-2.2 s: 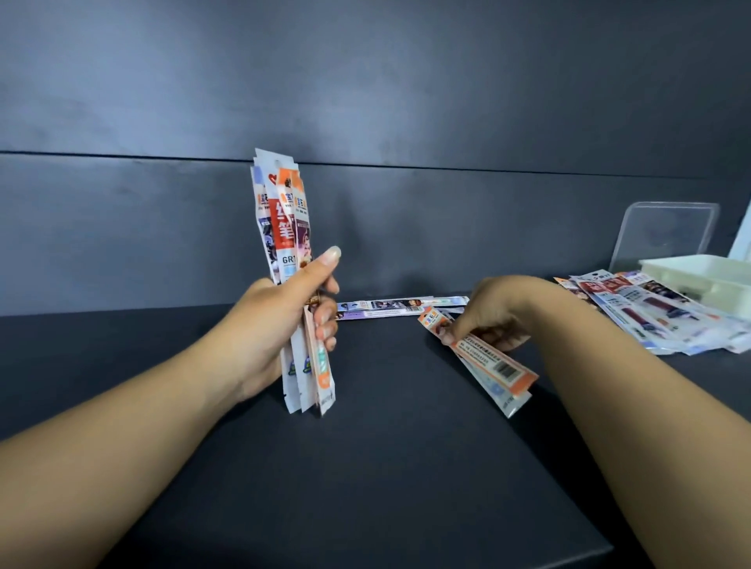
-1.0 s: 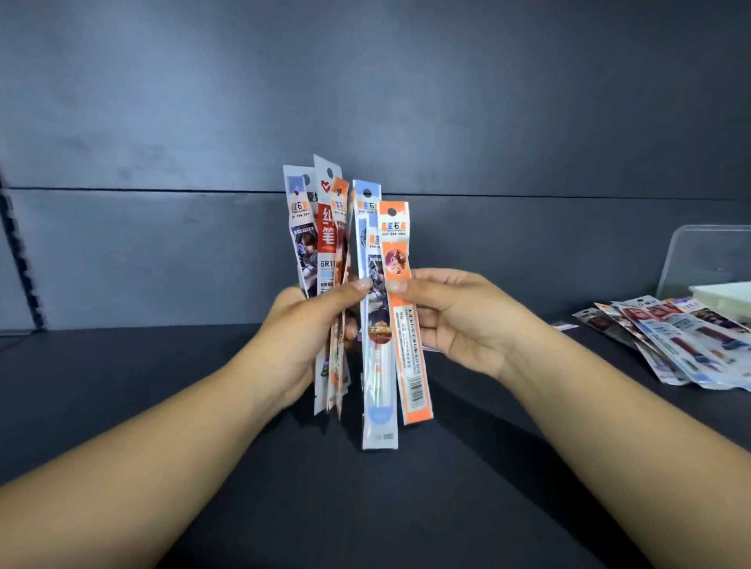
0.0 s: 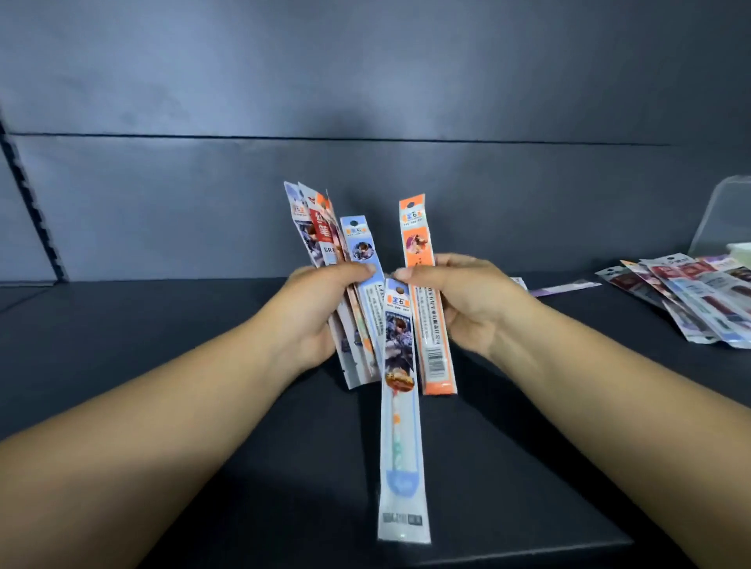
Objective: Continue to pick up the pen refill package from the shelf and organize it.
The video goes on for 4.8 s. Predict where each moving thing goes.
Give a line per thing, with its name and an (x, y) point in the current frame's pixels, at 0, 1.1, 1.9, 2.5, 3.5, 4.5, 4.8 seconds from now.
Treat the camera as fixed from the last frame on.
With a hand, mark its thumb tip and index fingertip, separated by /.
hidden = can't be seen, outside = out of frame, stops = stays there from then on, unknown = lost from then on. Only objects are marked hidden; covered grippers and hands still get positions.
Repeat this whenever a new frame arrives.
bundle of pen refill packages: (336, 285) (343, 260) (302, 212) (304, 234) (277, 239) (273, 241) (277, 236)
orange pen refill package: (427, 296) (409, 252) (336, 238) (324, 248) (297, 249) (294, 248) (295, 241)
blue pen refill packages: (400, 393) (374, 285) (304, 204) hidden hidden hidden hidden
purple and blue pen refill packages: (447, 284) (447, 284) (447, 284) (416, 290) (406, 171) (391, 229) (364, 237)
left hand: (378, 271)/(387, 268) (390, 220)/(393, 233) (347, 200)/(357, 210) (350, 240)/(344, 229) (316, 231)/(310, 224) (311, 232)/(312, 226) (331, 204)/(318, 221)
right hand: (389, 280)/(397, 270) (423, 189)/(369, 226) (340, 293)/(347, 269) (417, 274)/(420, 276) (400, 113)/(401, 111) (359, 224)/(340, 240) (330, 235)/(322, 279)

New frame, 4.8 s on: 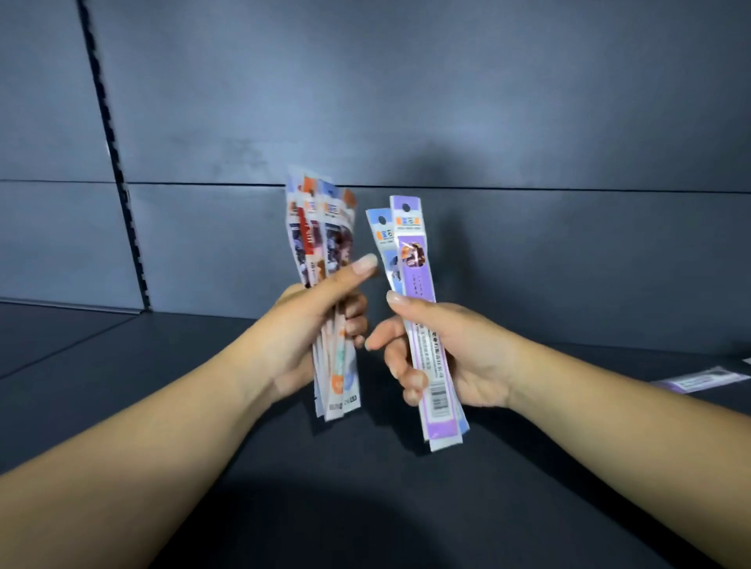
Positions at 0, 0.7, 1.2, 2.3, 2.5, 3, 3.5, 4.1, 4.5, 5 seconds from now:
bundle of pen refill packages: (327, 296) (315, 288) (288, 251) (377, 316) (458, 333) (525, 373) (532, 361) (601, 362) (682, 376) outside
purple and blue pen refill packages: (422, 323) (334, 284) (303, 247) (401, 334) (502, 349) (602, 388) (616, 374) hidden hidden hidden
purple pen refill package: (699, 381) (699, 381) (699, 381) (699, 381) (699, 381) outside outside hidden hidden hidden
left hand: (390, 265)/(376, 280) (369, 270)/(376, 267) (349, 243)/(333, 231) (437, 287)/(401, 307) (526, 314)/(480, 330) (577, 327)/(557, 360) (599, 339)/(604, 347) (717, 411)/(729, 387) outside/(729, 465) outside
right hand: (386, 301)/(372, 353) (355, 325)/(367, 382) (396, 286)/(347, 331) (498, 350)/(494, 356) (671, 385)/(627, 358) (656, 410)/(641, 400) (628, 319)/(632, 358) (641, 309)/(592, 311) (656, 371)/(595, 339) (704, 333)/(730, 318)

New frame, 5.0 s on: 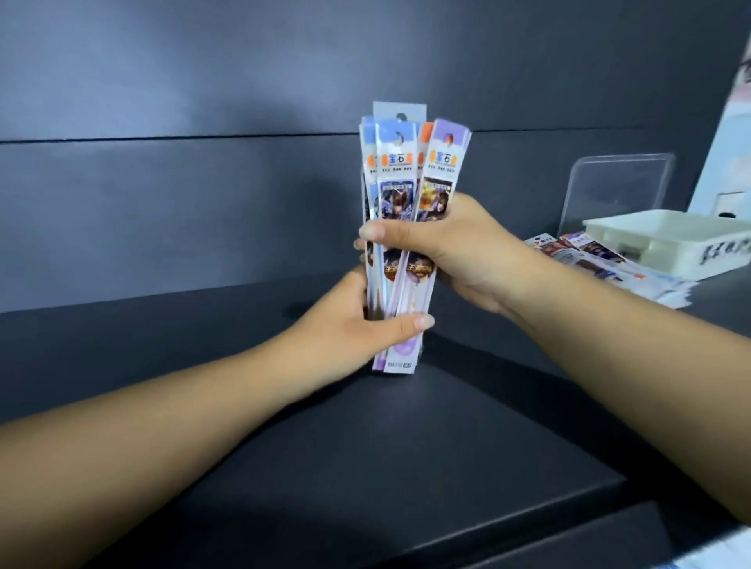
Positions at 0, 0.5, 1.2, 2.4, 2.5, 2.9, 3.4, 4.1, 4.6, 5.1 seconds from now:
bundle of pen refill packages: (405, 244) (594, 220) (554, 278) (590, 211) (592, 207) (608, 183) (595, 202) (603, 200) (604, 212) (625, 207)
purple pen refill package: (424, 246) (631, 200) (582, 262) (632, 209) (631, 212) (650, 203) (654, 187) (641, 202) (644, 215) (667, 204)
pile of red and white refill packages: (610, 267) (610, 267) (606, 281) (635, 228) (634, 226) (643, 219) hidden hidden hidden hidden
left hand: (435, 310)/(424, 268) (631, 237)/(650, 215) (588, 279)/(577, 275) (613, 211)/(557, 174) (619, 216)/(563, 190) (619, 246)/(568, 177) (639, 234)/(554, 171) (623, 230)/(566, 180) (636, 257)/(554, 205) (654, 261)/(606, 220)
right hand: (357, 232)/(365, 218) (579, 195)/(570, 214) (590, 234)/(584, 251) (613, 204)/(574, 188) (615, 210)/(578, 193) (618, 204)/(592, 183) (634, 186)/(578, 152) (630, 172)/(597, 163) (636, 200)/(593, 191) (635, 194)/(604, 193)

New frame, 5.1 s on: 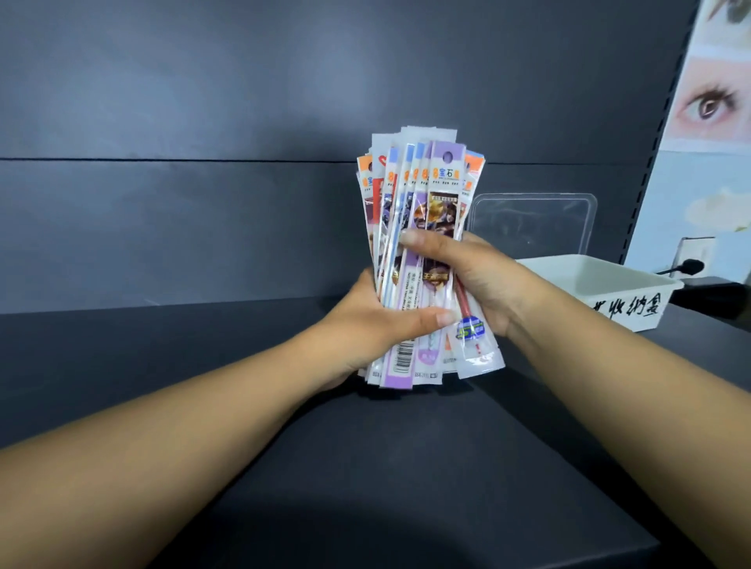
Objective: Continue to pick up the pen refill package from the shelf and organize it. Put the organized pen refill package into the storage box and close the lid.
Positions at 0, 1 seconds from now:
bundle of pen refill packages: (420, 258) (634, 169)
purple pen refill package: (438, 260) (647, 174)
left hand: (452, 324)/(438, 268) (630, 189)/(598, 213)
right hand: (396, 246)/(383, 241) (609, 155)/(610, 153)

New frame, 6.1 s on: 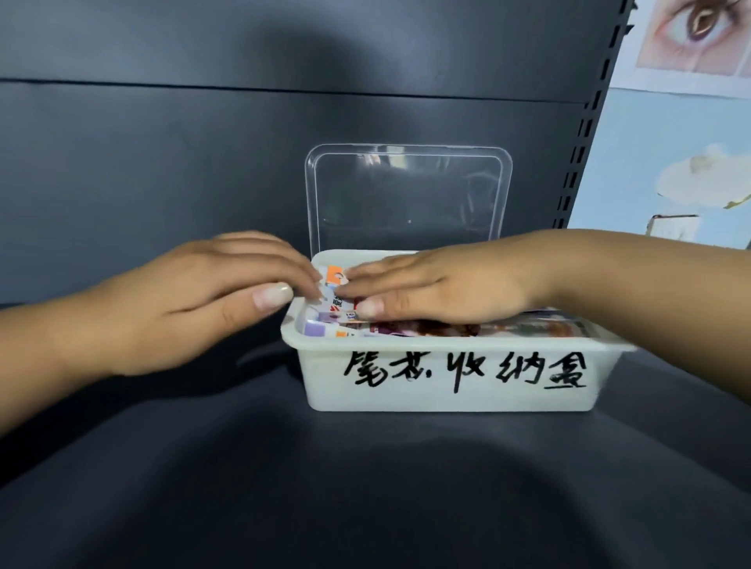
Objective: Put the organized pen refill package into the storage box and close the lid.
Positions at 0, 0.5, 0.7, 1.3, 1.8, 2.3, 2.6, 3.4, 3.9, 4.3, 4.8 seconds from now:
clear plastic lid: (407, 211) (407, 211) (407, 211) (398, 222) (408, 222) (438, 232) (422, 259) (428, 267) (434, 281) stops

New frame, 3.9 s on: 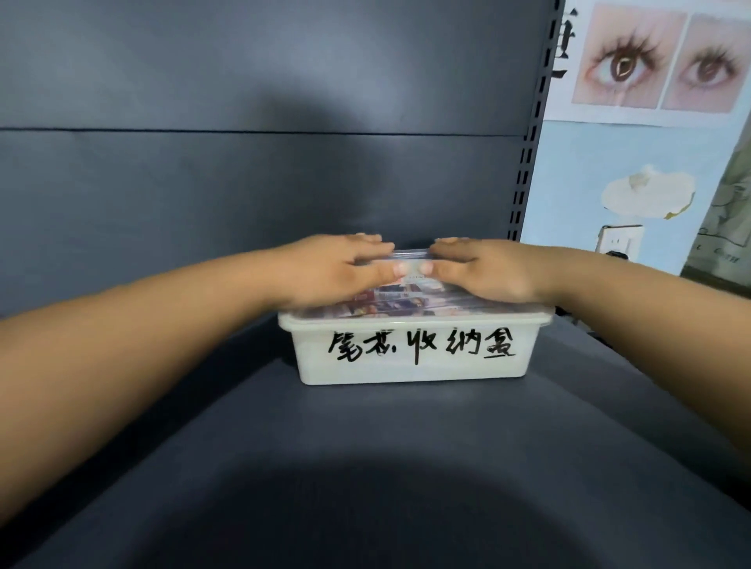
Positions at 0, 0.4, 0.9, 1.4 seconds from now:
left hand: (409, 269)/(402, 245) (415, 253)/(410, 274) (312, 336)/(341, 256) (326, 325)/(343, 252)
right hand: (416, 261)/(418, 249) (412, 258)/(406, 266) unknown

